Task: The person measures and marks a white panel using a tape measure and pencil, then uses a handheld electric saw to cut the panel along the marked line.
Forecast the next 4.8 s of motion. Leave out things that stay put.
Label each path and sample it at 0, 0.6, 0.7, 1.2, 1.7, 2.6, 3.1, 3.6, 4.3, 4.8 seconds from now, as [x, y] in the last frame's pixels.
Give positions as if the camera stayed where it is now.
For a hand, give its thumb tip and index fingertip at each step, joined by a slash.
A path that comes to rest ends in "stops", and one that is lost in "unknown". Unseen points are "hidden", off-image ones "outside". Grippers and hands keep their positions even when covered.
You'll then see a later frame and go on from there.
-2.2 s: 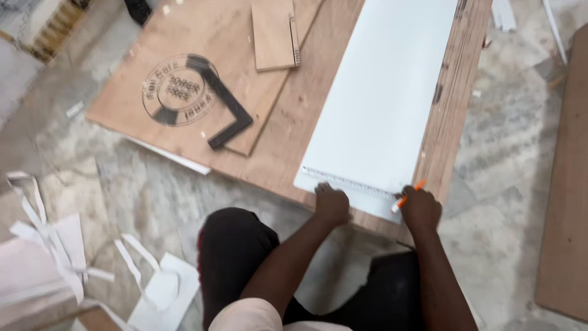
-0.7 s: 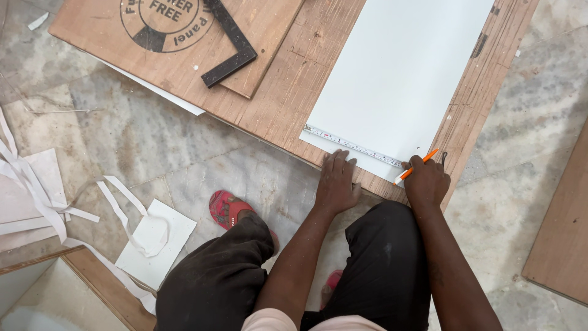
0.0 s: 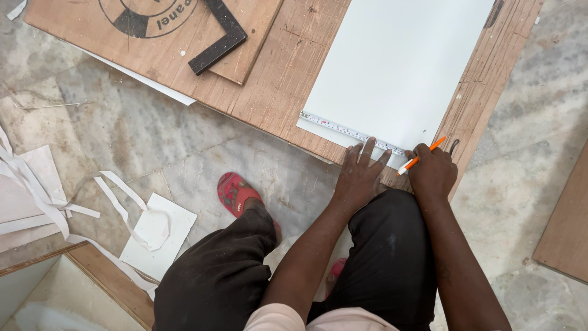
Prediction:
orange and white pen: [422, 155] [418, 160] [418, 162] [414, 161] [417, 162] [409, 136] [378, 139] [378, 140] [373, 142] [373, 143]
blue and white tape measure: [360, 136] [361, 141] [361, 143] [354, 145] [356, 145] [360, 151] stops
left hand: [379, 176]/[388, 152] [380, 176]/[389, 156] [380, 176]/[390, 156] [379, 177]/[392, 159] [383, 178]/[392, 160] [378, 181]/[387, 163] [381, 185]/[376, 184] [382, 187]/[379, 183] [382, 187]/[377, 186] [380, 189]/[376, 189]
right hand: [407, 154]/[418, 158] [406, 159]/[416, 164] [407, 161]/[415, 164] [402, 163]/[411, 163] [402, 163]/[413, 158] [401, 130]/[387, 126] [364, 137]/[360, 131] [364, 137]/[363, 136] [360, 140]/[358, 139] [362, 140]/[360, 140]

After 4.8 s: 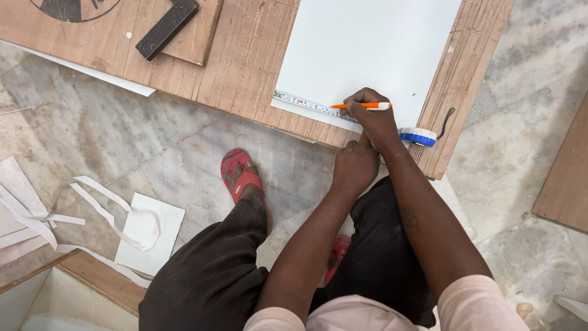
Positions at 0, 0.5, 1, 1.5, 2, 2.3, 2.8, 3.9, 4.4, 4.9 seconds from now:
orange and white pen: [362, 106] [361, 106] [363, 105] [361, 104] [404, 129] [405, 137] [402, 138] [401, 140] [374, 103] [355, 116]
blue and white tape measure: [345, 115] [347, 118] [345, 115] [342, 114] [343, 117] [340, 119] [340, 118] [337, 117] [341, 121] [330, 119]
left hand: [373, 155]/[369, 155] [373, 155]/[367, 157] [372, 155]/[367, 155] [372, 154]/[367, 153] [369, 155]/[381, 127] [366, 156]/[381, 127] [370, 154]/[382, 128] [371, 154]/[379, 129] [374, 158]/[374, 139] [374, 161]/[364, 154]
right hand: [349, 105]/[347, 105] [346, 108]/[344, 104] [346, 104]/[345, 102] [346, 103]/[344, 100] [385, 136]/[394, 116] [402, 145]/[395, 134] [401, 150]/[394, 137] [400, 149]/[394, 135] [366, 96]/[353, 96] [338, 115]/[339, 114]

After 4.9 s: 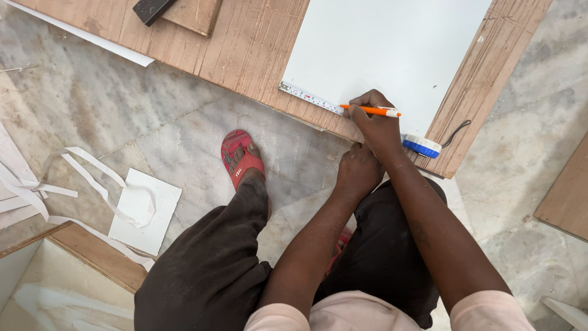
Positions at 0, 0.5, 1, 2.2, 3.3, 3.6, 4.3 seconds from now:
orange and white pen: [371, 110] [369, 112] [368, 114] [368, 111] [409, 141] [400, 140] [367, 140]
blue and white tape measure: [341, 110] [340, 111] [340, 113] [340, 109] [347, 110] [340, 112] [354, 125]
left hand: [385, 158]/[374, 149] [384, 159]/[374, 154] [384, 159]/[375, 153] [381, 157]/[375, 152] [384, 152]/[392, 129] [377, 152]/[382, 128] [335, 113]/[352, 111]
right hand: [353, 107]/[354, 106] [350, 111]/[351, 110] [349, 112]/[350, 112] [349, 109]/[350, 109] [410, 143]/[402, 132] [400, 143]/[392, 131] [350, 135]/[357, 116]

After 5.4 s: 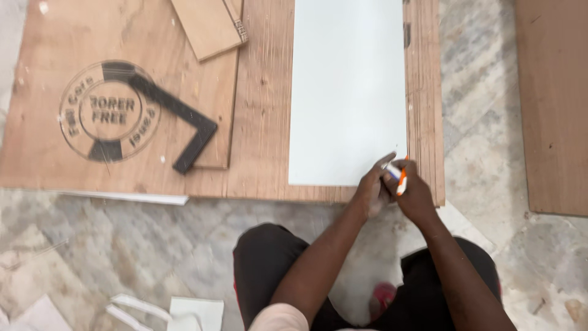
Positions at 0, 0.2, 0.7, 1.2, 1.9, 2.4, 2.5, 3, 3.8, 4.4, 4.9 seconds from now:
orange and white pen: [403, 177] [390, 170] [416, 174] [399, 164] [420, 147] [393, 175] [394, 176] [385, 177] stops
blue and white tape measure: [392, 172] [383, 172] [388, 182] [365, 180] [341, 150] [337, 172] stops
left hand: [385, 168]/[395, 156] [389, 157]/[390, 162] [398, 175]/[397, 161] [374, 179]/[366, 182] [297, 151]/[292, 152] [300, 170]/[297, 170] [300, 172]/[296, 171] [304, 172]/[303, 172] stops
right hand: [387, 174]/[396, 165] [380, 171]/[389, 158] [403, 170]/[400, 162] [385, 158]/[386, 153] [411, 143]/[413, 138] [388, 175]/[390, 175] [387, 177]/[389, 177] [376, 177]/[382, 176] stops

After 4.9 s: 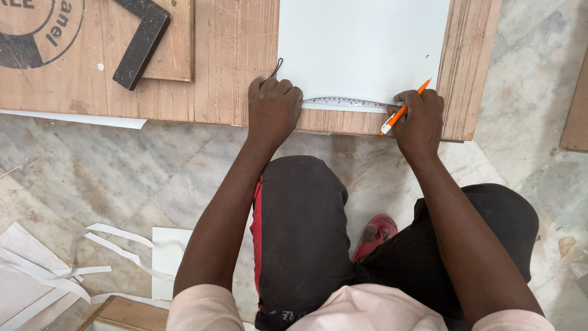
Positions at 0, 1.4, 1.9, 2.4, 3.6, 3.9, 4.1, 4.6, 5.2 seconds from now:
orange and white pen: [405, 107] [368, 111] [375, 106] [363, 113] stops
blue and white tape measure: [340, 100] [326, 104] stops
right hand: [390, 108]/[399, 101] [351, 109]/[346, 106] [361, 103]/[355, 102] [346, 112]/[343, 110] stops

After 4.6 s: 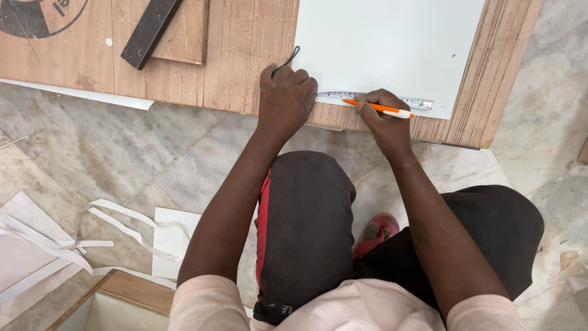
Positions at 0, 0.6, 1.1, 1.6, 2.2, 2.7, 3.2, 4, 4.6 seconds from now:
blue and white tape measure: [345, 95] [345, 95] [345, 95] [346, 95] [359, 80] stops

